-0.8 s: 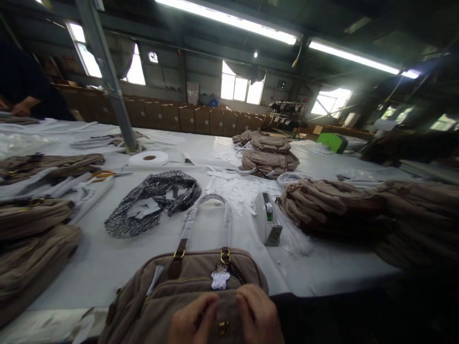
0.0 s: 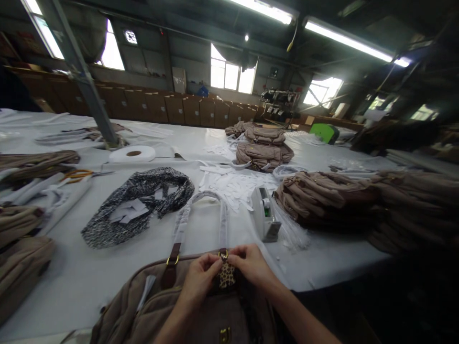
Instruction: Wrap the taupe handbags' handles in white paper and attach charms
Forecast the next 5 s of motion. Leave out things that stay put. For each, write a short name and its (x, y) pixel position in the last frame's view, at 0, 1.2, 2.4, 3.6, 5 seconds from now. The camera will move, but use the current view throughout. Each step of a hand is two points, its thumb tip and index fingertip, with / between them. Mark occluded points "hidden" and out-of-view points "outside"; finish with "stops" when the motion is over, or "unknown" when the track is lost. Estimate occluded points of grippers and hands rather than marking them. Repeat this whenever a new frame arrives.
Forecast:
leopard-print charm: (227, 274) (227, 290) (228, 288) (223, 277) (224, 278)
left hand: (226, 259)/(223, 264) (220, 276)/(221, 283) (225, 274)/(222, 281) (222, 263)/(226, 265) (222, 260)/(221, 268)
right hand: (230, 258)/(226, 260) (227, 278)/(226, 273) (233, 274)/(226, 280) (247, 247)/(241, 253) (234, 257)/(227, 262)

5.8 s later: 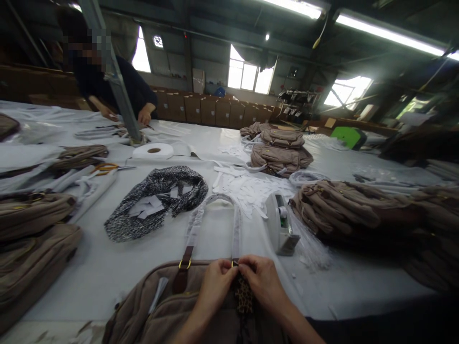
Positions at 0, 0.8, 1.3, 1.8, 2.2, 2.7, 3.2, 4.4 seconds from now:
leopard-print charm: (243, 294) (234, 284) (237, 292) (240, 301) (243, 310) (246, 300) (245, 300) (237, 298)
left hand: (238, 266)/(235, 270) (232, 267)/(235, 268) (230, 274)/(229, 275) (227, 267)/(222, 269) (224, 257)/(225, 260) (233, 261)/(230, 262) (233, 264)/(230, 272) (232, 273)/(229, 279)
right hand: (243, 264)/(235, 267) (242, 267)/(237, 273) (242, 269)/(237, 277) (228, 282)/(218, 287) (240, 272)/(241, 283) (254, 258)/(253, 261) (246, 266)/(243, 268) (234, 271)/(229, 278)

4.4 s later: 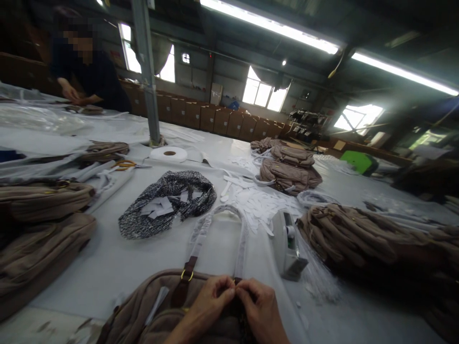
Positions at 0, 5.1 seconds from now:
taupe handbag with wrapped handles: (185, 313) (273, 329)
leopard-print charm: (240, 320) (228, 288)
left hand: (236, 291)/(233, 297) (187, 251)/(181, 251)

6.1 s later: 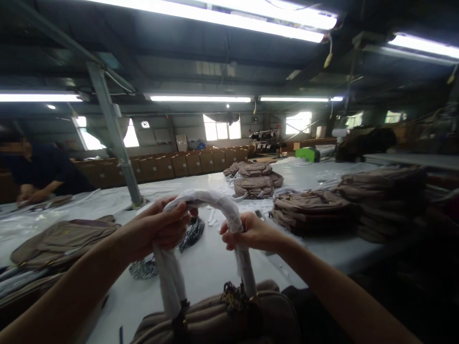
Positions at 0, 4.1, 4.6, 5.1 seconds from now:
taupe handbag with wrapped handles: (215, 320) hidden (185, 253) (187, 252)

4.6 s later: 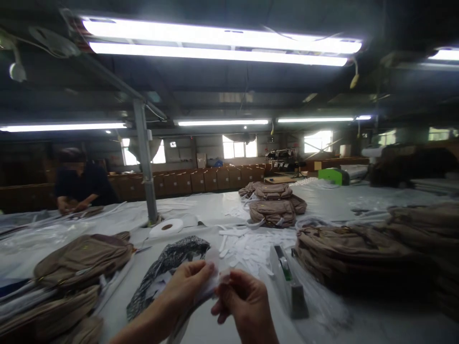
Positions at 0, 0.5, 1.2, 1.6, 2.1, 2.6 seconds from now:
taupe handbag with wrapped handles: (183, 325) (186, 323) (189, 321) (198, 320) (190, 319) outside
white paper strip: (214, 272) (211, 269) (220, 265) (222, 261) (217, 252) (207, 246)
left hand: (219, 261)/(217, 279) (216, 263)/(213, 272) (219, 260)/(217, 265) (229, 256)/(221, 265) (217, 228)/(214, 236) (210, 229)/(209, 235)
right hand: (220, 280)/(216, 286) (211, 264)/(211, 281) (220, 265)/(217, 273) (225, 271)/(222, 276) (224, 279)/(220, 283) (223, 310)/(234, 265)

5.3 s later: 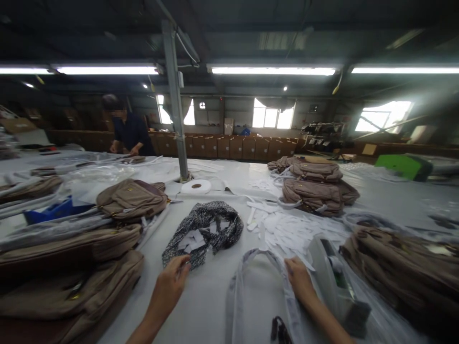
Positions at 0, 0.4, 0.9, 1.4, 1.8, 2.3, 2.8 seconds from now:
small white paper piece: (191, 243) (198, 237) (186, 233) (238, 256) (300, 282) (306, 290) (315, 281)
left hand: (189, 267)/(189, 261) (201, 242)/(199, 237) (187, 230)/(187, 233) unknown
right hand: (289, 267)/(284, 266) (281, 274)/(275, 268) (278, 273)/(275, 267) (291, 272)/(284, 265) (317, 323)/(306, 317) (322, 309)/(312, 301) (319, 275)/(316, 273)

